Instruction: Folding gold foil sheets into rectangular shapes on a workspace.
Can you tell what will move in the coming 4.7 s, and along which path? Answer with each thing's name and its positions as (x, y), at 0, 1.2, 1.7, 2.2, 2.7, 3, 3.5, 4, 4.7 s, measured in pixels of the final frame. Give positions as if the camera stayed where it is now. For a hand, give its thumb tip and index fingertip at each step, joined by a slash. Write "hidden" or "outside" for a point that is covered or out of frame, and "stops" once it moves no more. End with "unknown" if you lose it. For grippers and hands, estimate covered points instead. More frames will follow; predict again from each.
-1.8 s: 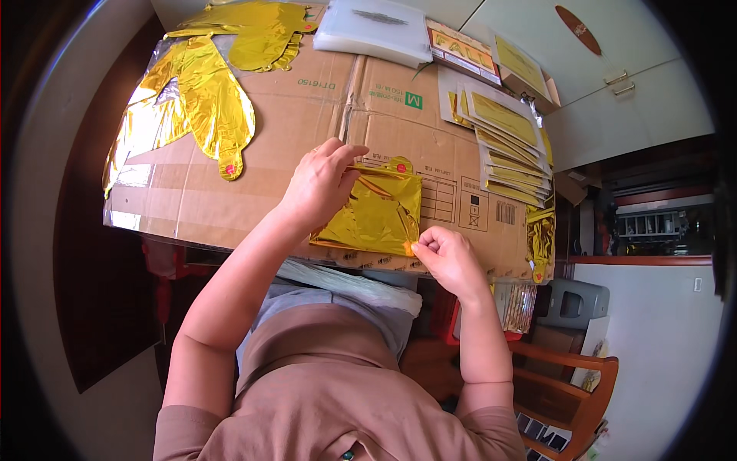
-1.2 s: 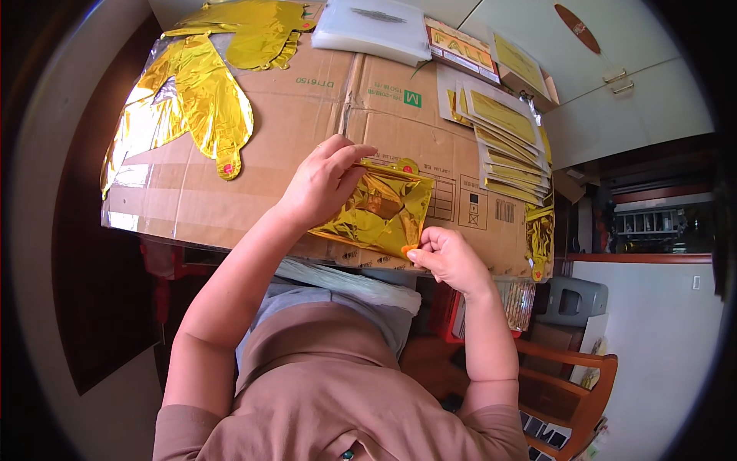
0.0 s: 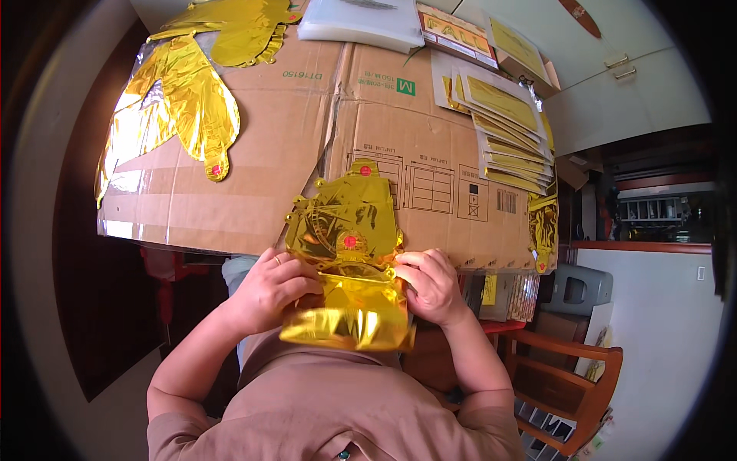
folded gold foil balloon: (348, 259) (346, 217) (344, 217) (351, 222) (358, 220) stops
left hand: (307, 300)/(315, 289) (308, 232)/(306, 229) (290, 267)/(283, 222) (294, 264)/(277, 198) (305, 256)/(287, 199) (360, 281)/(371, 230) (364, 268)/(374, 213) unknown
right hand: (405, 277)/(399, 267) (396, 259)/(408, 254) (397, 256)/(399, 249) (398, 253)/(403, 240) (406, 252)/(416, 235) (404, 250)/(415, 232) (430, 193)/(437, 186) (406, 192)/(421, 188) (373, 191)/(385, 177)

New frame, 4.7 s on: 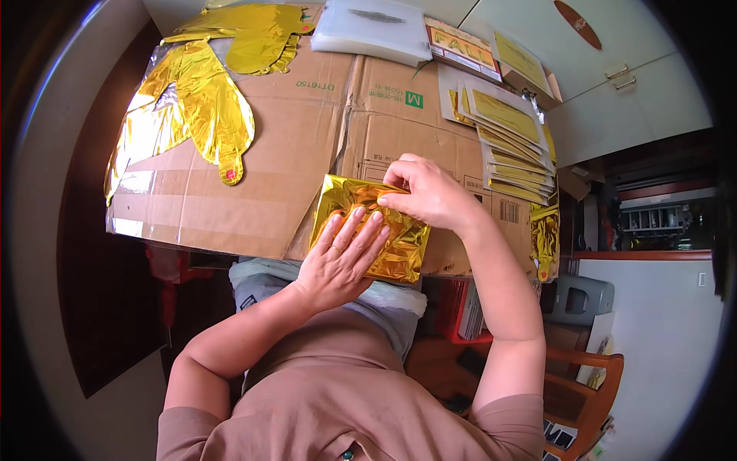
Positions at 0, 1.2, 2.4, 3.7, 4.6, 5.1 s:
left hand: (370, 274)/(385, 228) (388, 287)/(385, 228) (365, 240)/(358, 183) (387, 252)/(386, 197) unknown
right hand: (382, 200)/(394, 186) (396, 212)/(411, 168) unknown

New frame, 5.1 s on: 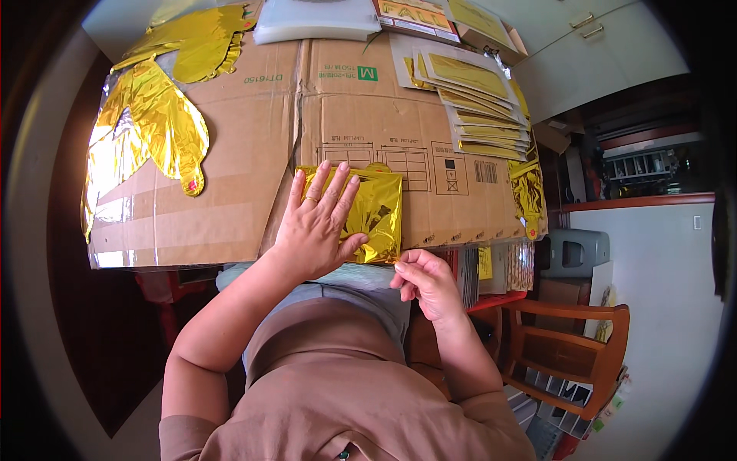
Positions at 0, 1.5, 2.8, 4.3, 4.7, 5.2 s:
right hand: (399, 261)/(396, 259) (403, 251)/(388, 255) (394, 251)/(380, 257) (390, 248)/(383, 257) (393, 247)/(388, 256) (395, 250)/(389, 255)

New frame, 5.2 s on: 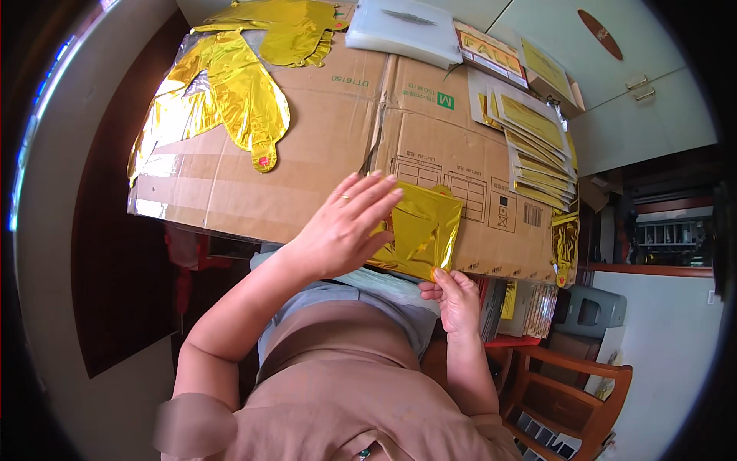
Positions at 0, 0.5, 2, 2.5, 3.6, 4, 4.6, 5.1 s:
folded gold foil balloon: (409, 228) (407, 228) (405, 228) (405, 227) (400, 247) (401, 249) (382, 282) (391, 302)
left hand: (384, 237)/(398, 190) (406, 243)/(400, 186) unknown
right hand: (438, 269)/(432, 273) (437, 268)/(431, 276) (432, 267)/(421, 267) (432, 265)/(419, 266) (439, 281)/(429, 284) (435, 279)/(427, 276) (423, 294)/(418, 298) (427, 320)/(427, 301)

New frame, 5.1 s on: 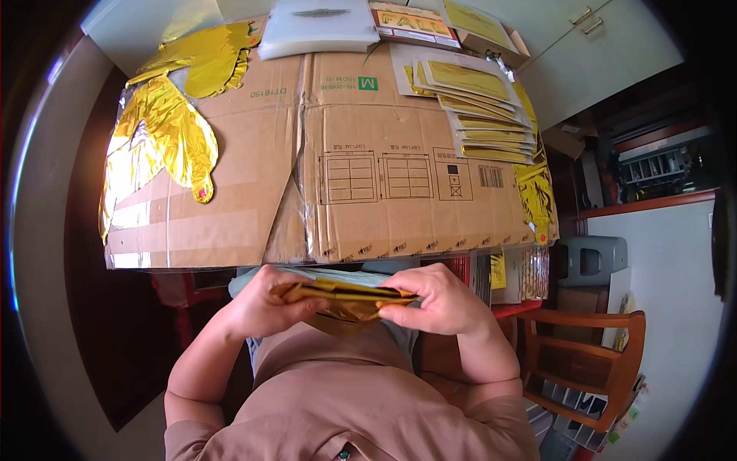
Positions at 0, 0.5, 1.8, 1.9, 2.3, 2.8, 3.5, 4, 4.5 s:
folded gold foil balloon: (346, 302) (345, 333) (347, 332) (347, 332) (350, 340) (353, 348) (357, 352) stops
left hand: (318, 307)/(324, 295) (303, 341)/(328, 319) (310, 349)/(335, 316) (310, 350)/(335, 317) (315, 341)/(341, 321) (327, 345)/(339, 327) (334, 347)/(344, 330) (335, 349)/(349, 330) (337, 350)/(351, 329)
right hand: (385, 314)/(382, 294) (420, 321)/(401, 307) (411, 326)/(407, 319) (411, 326)/(407, 318) (419, 328)/(410, 324) (414, 327)/(418, 319) (415, 324)/(418, 318) (414, 326)/(416, 321) (419, 326)/(409, 322)

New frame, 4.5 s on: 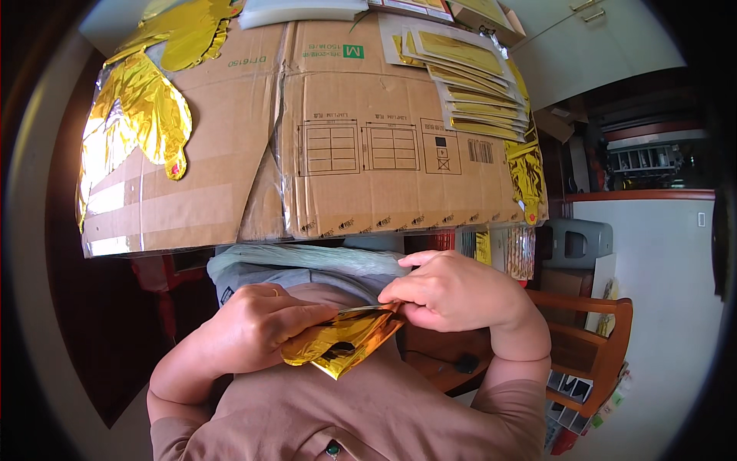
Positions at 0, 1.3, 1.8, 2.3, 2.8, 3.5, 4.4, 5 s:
folded gold foil balloon: (344, 338) (348, 340) (347, 347) (347, 348) (348, 344) (319, 228) (317, 128) (322, 167)
left hand: (318, 334)/(332, 311) (317, 334)/(327, 316) (320, 340)/(334, 317) (321, 342)/(332, 321) (320, 339)/(334, 320) (309, 219)/(304, 210) (268, 128)/(279, 99) (285, 265)/(306, 201)
right hand: (405, 308)/(394, 302) (420, 326)/(418, 315) (403, 331)/(411, 333) (402, 334)/(412, 333) (405, 321)/(404, 313) (376, 258)/(378, 241) (363, 157)/(365, 148) (405, 189)/(380, 170)

